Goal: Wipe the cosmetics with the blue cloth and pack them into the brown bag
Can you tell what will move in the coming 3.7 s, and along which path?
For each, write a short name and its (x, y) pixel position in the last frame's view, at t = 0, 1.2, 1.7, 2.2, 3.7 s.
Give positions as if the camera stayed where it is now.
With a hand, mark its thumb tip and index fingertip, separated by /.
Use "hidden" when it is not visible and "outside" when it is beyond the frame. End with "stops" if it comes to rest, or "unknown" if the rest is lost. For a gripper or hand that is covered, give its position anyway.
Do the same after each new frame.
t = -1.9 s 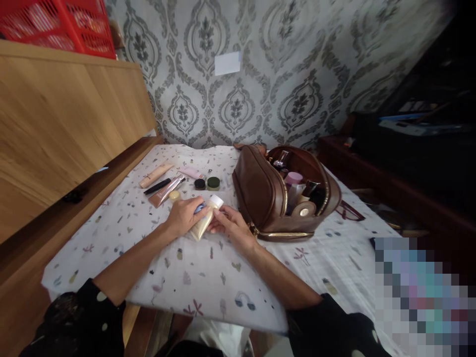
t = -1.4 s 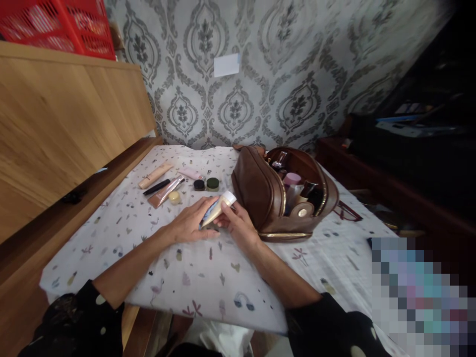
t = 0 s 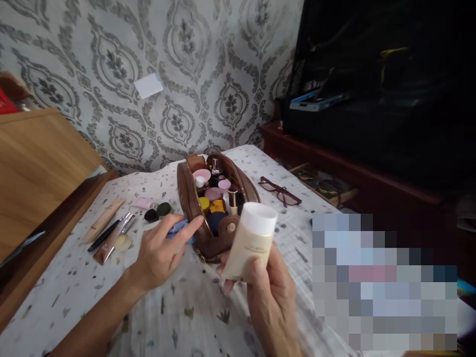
cream tube with white cap: (250, 244) hidden (198, 184) hidden (202, 200)
left hand: (179, 231)/(200, 218) (179, 237)/(196, 217) (178, 234)/(195, 228) (180, 233)/(196, 228) (182, 234)/(199, 219)

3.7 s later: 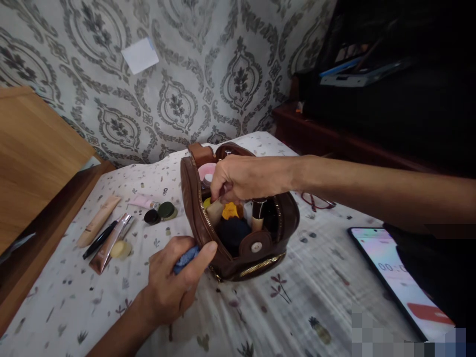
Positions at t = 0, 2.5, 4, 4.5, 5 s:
blue cloth: (186, 259) (178, 257) (98, 237) (97, 238) (117, 282)
slim black cosmetic sticks with silver caps: (101, 239) (101, 239) (104, 236) (103, 232) (139, 271)
left hand: (191, 260)/(216, 245) (164, 256)/(178, 236) (95, 243)/(104, 228) (95, 241)/(100, 233) (120, 286)/(134, 264)

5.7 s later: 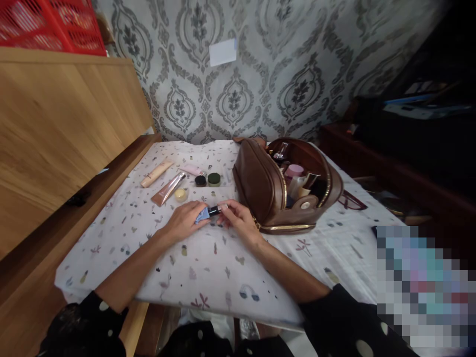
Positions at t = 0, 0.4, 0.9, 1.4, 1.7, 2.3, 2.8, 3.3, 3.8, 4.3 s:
blue cloth: (202, 215) (204, 217) (201, 215) (201, 218) (201, 216) (204, 216) (197, 216) (193, 206) (215, 209) (202, 212)
slim black cosmetic sticks with silver caps: (213, 211) (210, 215) (207, 213) (206, 215) (205, 214) (208, 213) (209, 214) (211, 215) (227, 215) (216, 216)
left hand: (208, 218)/(208, 210) (211, 221)/(206, 216) (207, 220)/(205, 213) (208, 221)/(204, 215) (206, 217)/(203, 212) (207, 216)/(205, 211) (207, 218)/(201, 213) (200, 210)/(200, 203) (214, 212)/(216, 211) (205, 204)/(196, 214)
right hand: (219, 204)/(218, 208) (220, 204)/(220, 206) (220, 210)/(219, 201) (218, 207)/(218, 207) (216, 210)/(221, 213) (217, 209)/(227, 220) (220, 209)/(220, 216) (220, 210)/(221, 210) (218, 213)/(223, 214) (220, 214)/(219, 211)

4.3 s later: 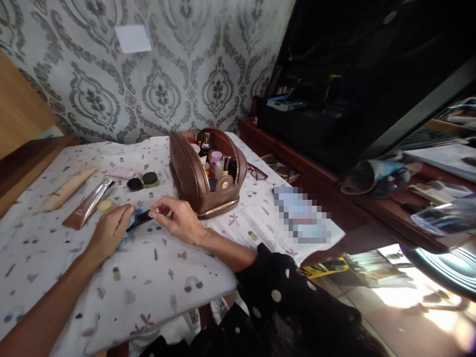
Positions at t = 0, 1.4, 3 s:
blue cloth: (132, 219) (131, 220) (148, 215)
slim black cosmetic sticks with silver caps: (140, 219) (141, 214) (154, 215)
left hand: (133, 209)/(126, 223) (130, 216)/(136, 212) (149, 222)/(152, 203)

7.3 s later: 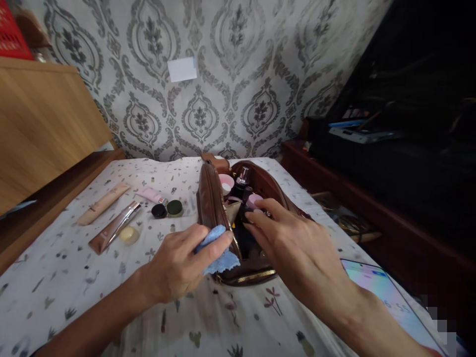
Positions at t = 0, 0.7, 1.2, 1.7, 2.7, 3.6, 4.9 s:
left hand: (206, 250)/(228, 235) (209, 250)/(229, 235) (208, 252)/(228, 236) (206, 254)/(229, 235) (211, 256)/(238, 229) (212, 255)/(237, 229) (207, 251)/(232, 235)
right hand: (260, 223)/(254, 229) (253, 230)/(259, 249) (272, 250)/(263, 260) (254, 217)/(243, 220) (284, 224)/(262, 224) (263, 223)/(264, 237) (252, 234)/(256, 239)

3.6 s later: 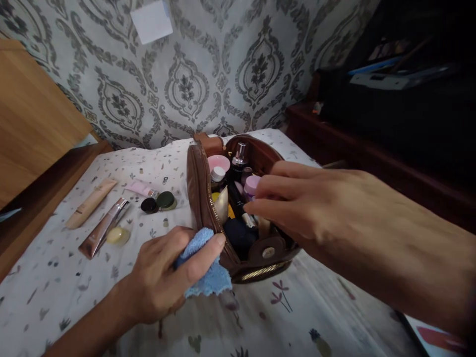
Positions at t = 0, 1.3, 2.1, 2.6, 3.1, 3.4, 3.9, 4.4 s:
slim black cosmetic sticks with silver caps: (237, 202) (234, 198) (234, 193) (241, 165) (241, 169) (243, 195) (235, 209) (234, 189)
left hand: (195, 270)/(225, 234) (188, 265)/(221, 239) (189, 266)/(221, 241) (185, 263)/(219, 240) stops
right hand: (264, 218)/(266, 235) (253, 226)/(257, 232) (241, 209)/(245, 214) (263, 132)/(254, 140) (243, 128)/(232, 135) (230, 161)/(224, 168) (242, 208)/(243, 202) (249, 224)/(246, 216)

